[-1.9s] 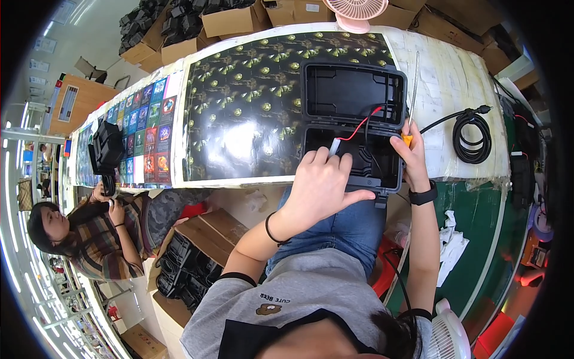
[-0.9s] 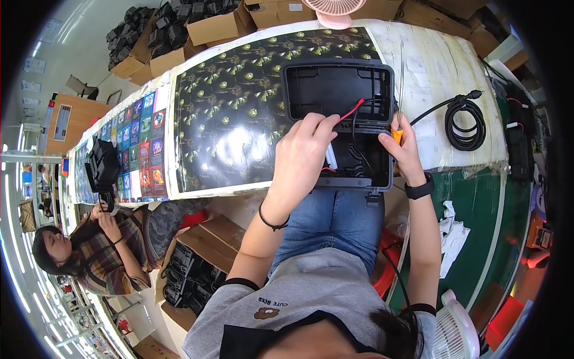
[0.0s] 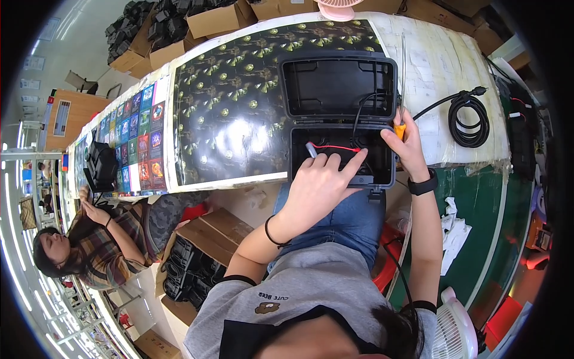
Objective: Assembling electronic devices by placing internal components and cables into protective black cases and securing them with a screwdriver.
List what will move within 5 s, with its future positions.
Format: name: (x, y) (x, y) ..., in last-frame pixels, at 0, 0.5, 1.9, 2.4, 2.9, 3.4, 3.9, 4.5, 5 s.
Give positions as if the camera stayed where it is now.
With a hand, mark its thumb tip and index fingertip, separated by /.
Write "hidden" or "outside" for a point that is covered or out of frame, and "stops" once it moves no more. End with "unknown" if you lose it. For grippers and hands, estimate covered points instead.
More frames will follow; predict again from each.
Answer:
yellow-handled screwdriver: (402, 108) (413, 113) (432, 117) (433, 112) (422, 116) (420, 111) (411, 113) (407, 106) (409, 108)
black hinged case with solar panel: (341, 122) (344, 120) (345, 129) (350, 122) (332, 122) (335, 114) (340, 108) (343, 90) (344, 105)
red wire with white connector: (316, 148) (317, 148) (328, 137) (328, 137) hidden hidden hidden hidden hidden
left hand: (354, 190)/(363, 148) (346, 189)/(361, 154) (314, 174)/(312, 150) (314, 153)/(289, 123) (306, 160)/(275, 146) (300, 156)/(291, 145) (320, 146)/(295, 97) (320, 127)/(300, 67) (321, 149)/(304, 110)
right hand: (380, 130)/(395, 124) (383, 135)/(402, 128) (417, 118)/(423, 118) (421, 113)/(425, 103) (390, 158)/(403, 104) (396, 128)/(405, 88) (398, 109)/(402, 89) (386, 121)/(391, 99) (394, 121)/(396, 107)

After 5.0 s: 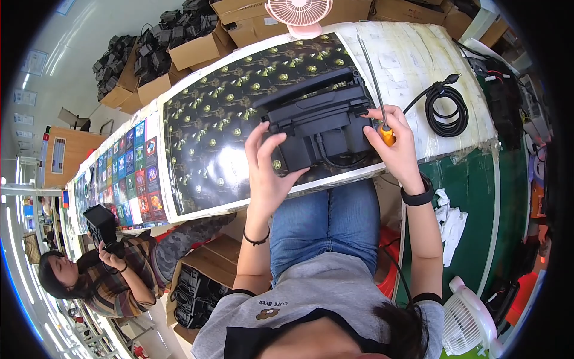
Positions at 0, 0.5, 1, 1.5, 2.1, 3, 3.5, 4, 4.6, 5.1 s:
yellow-handled screwdriver: (381, 112) (398, 112) (388, 123) (364, 80) (380, 91) (336, 134) (335, 132) (332, 132) (336, 143) (324, 146)
black hinged case with solar panel: (318, 121) (321, 134) (321, 136) (313, 115) (310, 104) (295, 95) (292, 94) (290, 94) stops
left hand: (305, 166)/(281, 133) (305, 178)/(294, 164) (307, 182)/(291, 166) (309, 162)/(289, 110) (302, 136)/(287, 101) (298, 130)/(279, 103) (297, 130)/(278, 104) (294, 132)/(279, 110) (292, 132)/(275, 112) (294, 132)/(273, 120)
right hand: (369, 127)/(369, 113) (387, 137)/(382, 133) (377, 142)/(366, 125) (344, 92)/(350, 86) (366, 102)/(369, 76) (359, 162)/(347, 129) (365, 160)/(347, 127) (360, 157)/(344, 124) (347, 167)/(336, 137) (341, 173)/(337, 139)

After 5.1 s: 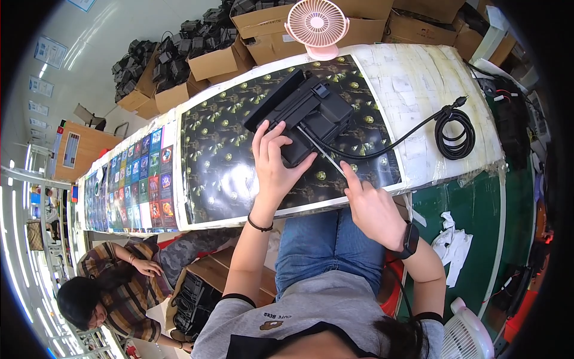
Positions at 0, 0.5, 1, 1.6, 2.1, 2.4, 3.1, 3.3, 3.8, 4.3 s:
yellow-handled screwdriver: (336, 167) (339, 180) (446, 133) (438, 111) (394, 128) (403, 135) (409, 140) (402, 140) (468, 135) (486, 135)
black hinged case with solar panel: (303, 115) (304, 115) (299, 100) (304, 103) (311, 140) (327, 163) (344, 181) (334, 183) (174, 152) (148, 153)
coiled black cable: (455, 134) (455, 134) (455, 134) (455, 134) (455, 134) (455, 134) (455, 134) (455, 134) (349, 158) (262, 176)
left hand: (308, 153)/(288, 140) (305, 153)/(288, 135) (280, 129)/(291, 90) (297, 113)/(287, 86) (311, 161)/(321, 137) (324, 184)/(336, 164) (327, 207)/(334, 180) (321, 214)/(329, 192) (178, 159)/(171, 142) (246, 179)/(236, 150)
right hand: (351, 194)/(349, 161) (338, 194)/(323, 176) (439, 142)/(434, 111) (434, 124)/(439, 108) (376, 138)/(384, 138) (372, 147)/(387, 147) (369, 159)/(392, 159) (361, 163)/(384, 162) (453, 126)/(458, 134) (467, 129)/(470, 131)

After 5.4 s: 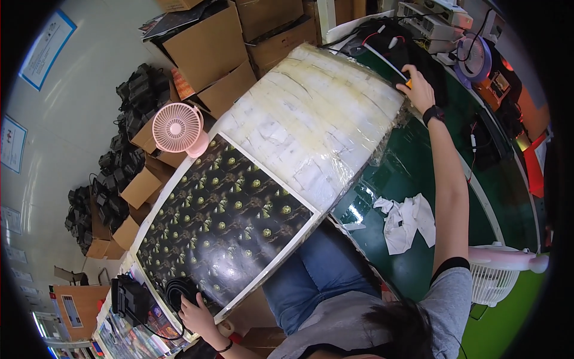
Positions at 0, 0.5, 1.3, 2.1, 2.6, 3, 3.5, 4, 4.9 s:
yellow-handled screwdriver: (397, 72) (417, 68) (314, 143) (458, 114) (468, 107) (481, 113) (406, 118) (396, 45) (416, 35)
coiled black cable: (182, 294) (182, 298) outside stops
black hinged case with solar panel: (422, 76) (416, 78) (298, 156) (196, 274) (156, 309) (170, 279) (200, 245) (202, 243) (201, 248)
coiled black cable: hidden hidden (412, 99) (360, 162) (314, 224) stops
black hinged case with solar panel: (485, 133) (485, 133) (485, 133) (485, 133) (480, 127) (464, 124) (446, 147) (448, 152) (448, 152)
black case with bracket and cable: (377, 36) (377, 36) (377, 36) (377, 36) (377, 36) (377, 36) (377, 36) (386, 37) (374, 47)
left hand: (197, 294)/(181, 298) (202, 297)/(185, 297) (206, 296)/(183, 291) (212, 285)/(191, 285) (171, 310)/(157, 315) (206, 291)/(191, 294) (224, 273)/(201, 268) (233, 287)/(207, 288) (232, 291)/(204, 291)
right hand: (401, 83)/(404, 68) (412, 77)/(425, 81) (316, 175)/(314, 149) (442, 116)/(443, 111) (451, 105)/(452, 101) (464, 112)/(462, 106) (402, 134)/(396, 124) (379, 45)/(381, 48) (404, 19)/(405, 13)

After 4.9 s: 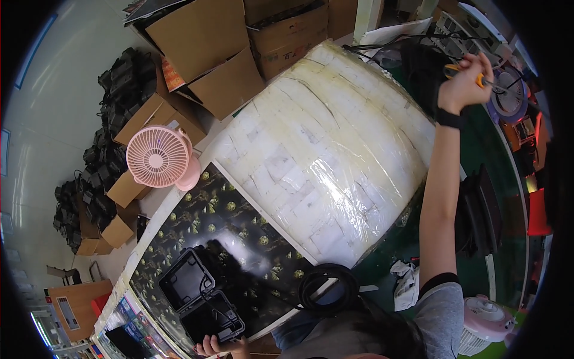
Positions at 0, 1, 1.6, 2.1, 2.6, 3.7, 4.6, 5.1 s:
yellow-handled screwdriver: (484, 83) (423, 77) (327, 174) (281, 287) (314, 247) (277, 255) (281, 258) (278, 260)
black hinged case with solar panel: (201, 301) (202, 295) (212, 299) (221, 297) (225, 301) (241, 287) (236, 305) (237, 295)
coiled black cable: (328, 289) (328, 289) (328, 289) (328, 289) (346, 259) stops
black case with bracket and cable: (429, 76) (408, 96) (320, 138) stops
red wire with white connector: hidden hidden (215, 348) (228, 348) (228, 348) (222, 314) (218, 332) (258, 353)
left hand: (236, 335)/(207, 336) (234, 329)/(211, 330) (248, 318)/(231, 325) (257, 322)/(249, 326) (254, 328)/(251, 331) (256, 338)/(246, 335) (218, 324)/(200, 324) (249, 350)/(253, 357)
right hand: (476, 57)/(479, 51) (418, 92)/(430, 86) (332, 188)/(324, 171) (269, 308)/(263, 276) (295, 262)/(285, 249) (265, 277)/(260, 242) (269, 282)/(261, 251) (267, 284)/(259, 254)

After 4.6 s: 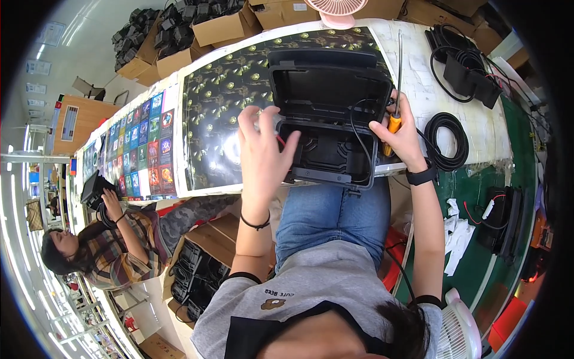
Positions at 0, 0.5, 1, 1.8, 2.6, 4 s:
red wire with white connector: (281, 141) (331, 174) (340, 153) (297, 143) stops
left hand: (287, 133)/(278, 113) (312, 173)/(320, 176) (331, 153)/(328, 138) (337, 185)/(353, 170) (294, 176)/(286, 159) (310, 170)/(277, 161)
right hand: (370, 123)/(383, 94) (368, 123)/(381, 93) (367, 125)/(379, 96) (372, 129)/(385, 103) (372, 127)/(385, 101) (397, 115)/(392, 85)

